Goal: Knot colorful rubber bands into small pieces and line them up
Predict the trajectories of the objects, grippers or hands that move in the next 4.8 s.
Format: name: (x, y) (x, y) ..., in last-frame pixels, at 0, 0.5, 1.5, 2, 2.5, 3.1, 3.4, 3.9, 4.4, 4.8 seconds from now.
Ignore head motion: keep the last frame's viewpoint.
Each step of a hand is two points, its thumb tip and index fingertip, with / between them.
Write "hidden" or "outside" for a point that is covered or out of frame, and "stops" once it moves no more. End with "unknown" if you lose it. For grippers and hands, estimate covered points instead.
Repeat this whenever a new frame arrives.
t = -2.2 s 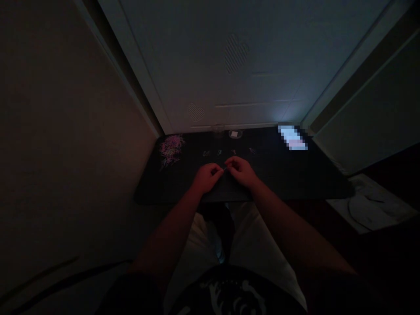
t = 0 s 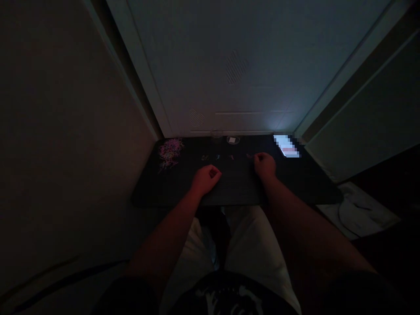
small purple rubber band: hidden hidden hidden hidden hidden hidden hidden hidden (202, 168) (222, 169)
left hand: (220, 174)/(219, 175) (220, 175)/(219, 176) (220, 175)/(219, 176) (221, 175)/(219, 177) (220, 176)/(219, 177) (209, 181)/(209, 180) (166, 173)/(159, 167) (158, 173)/(159, 174) (200, 170)/(201, 173) (219, 172)/(219, 172)
right hand: (255, 156)/(254, 158) (254, 159)/(253, 160) (254, 155)/(253, 157) (248, 156)/(251, 156) (249, 156)/(251, 157) (261, 154)/(258, 156) (259, 156)/(257, 161) (258, 161)/(259, 169) (223, 175)/(224, 178) (228, 164)/(224, 167)

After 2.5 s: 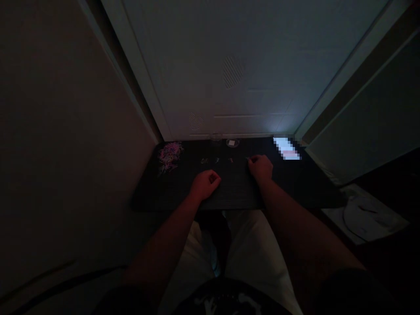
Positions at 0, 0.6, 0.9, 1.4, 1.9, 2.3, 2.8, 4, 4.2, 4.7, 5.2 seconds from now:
small purple rubber band: hidden hidden hidden hidden (201, 171) (221, 173) (221, 176) stops
left hand: (220, 180)/(218, 180) (208, 184)/(208, 184) (166, 177)/(158, 171) (158, 177)/(158, 178) (199, 173)/(201, 177) (219, 175)/(219, 176) (220, 177)/(220, 178) (222, 179)/(223, 181) stops
right hand: (249, 159)/(251, 160) (261, 157)/(258, 159) (259, 159)/(257, 164) (258, 164)/(259, 172) (223, 179)/(224, 181) (227, 168)/(223, 171) (222, 174)/(222, 176) (226, 170)/(225, 174) stops

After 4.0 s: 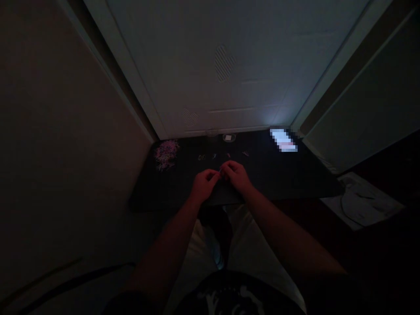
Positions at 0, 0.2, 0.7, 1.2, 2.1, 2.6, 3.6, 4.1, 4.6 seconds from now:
right hand: (222, 166)/(222, 170) (221, 168)/(222, 170) (221, 169)/(222, 171) (222, 166)/(221, 171) (219, 173)/(216, 170) stops

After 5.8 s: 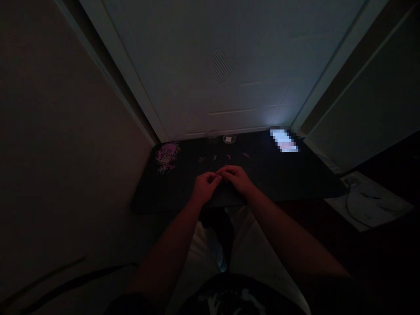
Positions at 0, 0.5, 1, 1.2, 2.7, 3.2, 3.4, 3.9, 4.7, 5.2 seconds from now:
left hand: (221, 178)/(220, 181) (223, 181)/(220, 184) (222, 182)/(221, 184) (222, 183)/(220, 184) (220, 180)/(221, 182) (221, 180)/(220, 182) (221, 181)/(221, 183) (225, 191)/(225, 191) (225, 191)/(225, 191) (223, 183)/(223, 184)
right hand: (222, 174)/(217, 174) (219, 177)/(219, 178) (218, 180)/(216, 181) (218, 181)/(217, 182) (223, 171)/(221, 174) (221, 176)/(222, 177) (222, 176)/(223, 177) (231, 170)/(232, 169) (233, 170)/(234, 169) (223, 175)/(224, 176)

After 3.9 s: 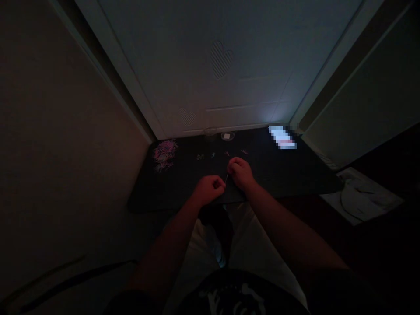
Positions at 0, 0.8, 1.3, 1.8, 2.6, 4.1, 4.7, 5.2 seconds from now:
small purple rubber band: (227, 178) (227, 178) (222, 176) (224, 175) (220, 167) (222, 163) (230, 157) (230, 156)
left hand: (223, 188)/(224, 188) (223, 188)/(224, 188) (221, 180)/(221, 181) (221, 183)/(222, 183) (207, 172)/(207, 173) (214, 175)/(214, 173) (215, 176)/(215, 176) (215, 177)/(216, 177)
right hand: (230, 168)/(231, 167) (231, 167)/(232, 166) (221, 172)/(223, 173) (227, 166)/(229, 166) (222, 168)/(221, 169) (225, 166)/(224, 165) (232, 157)/(233, 158) (232, 156)/(232, 158)

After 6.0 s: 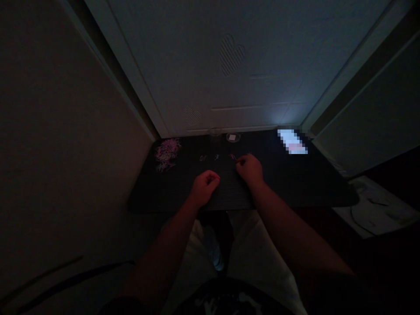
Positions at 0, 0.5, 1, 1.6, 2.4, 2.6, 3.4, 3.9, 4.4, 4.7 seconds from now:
small purple rubber band: (235, 159) (235, 159) (235, 159) (234, 157) (255, 156) (254, 155) stops
left hand: (220, 181)/(219, 181) (220, 181)/(219, 181) (220, 182)/(220, 182) (220, 181)/(220, 181) (221, 182)/(220, 182) (221, 183)/(220, 183) (221, 185)/(221, 185) (177, 182)/(172, 173) (178, 166)/(173, 156) (168, 149)/(168, 148)
right hand: (240, 163)/(237, 163) (239, 161)/(237, 161) (238, 160)/(237, 159) (236, 158)/(236, 160) (260, 156)/(258, 157) (258, 156)/(256, 157) (259, 159)/(258, 160) stops

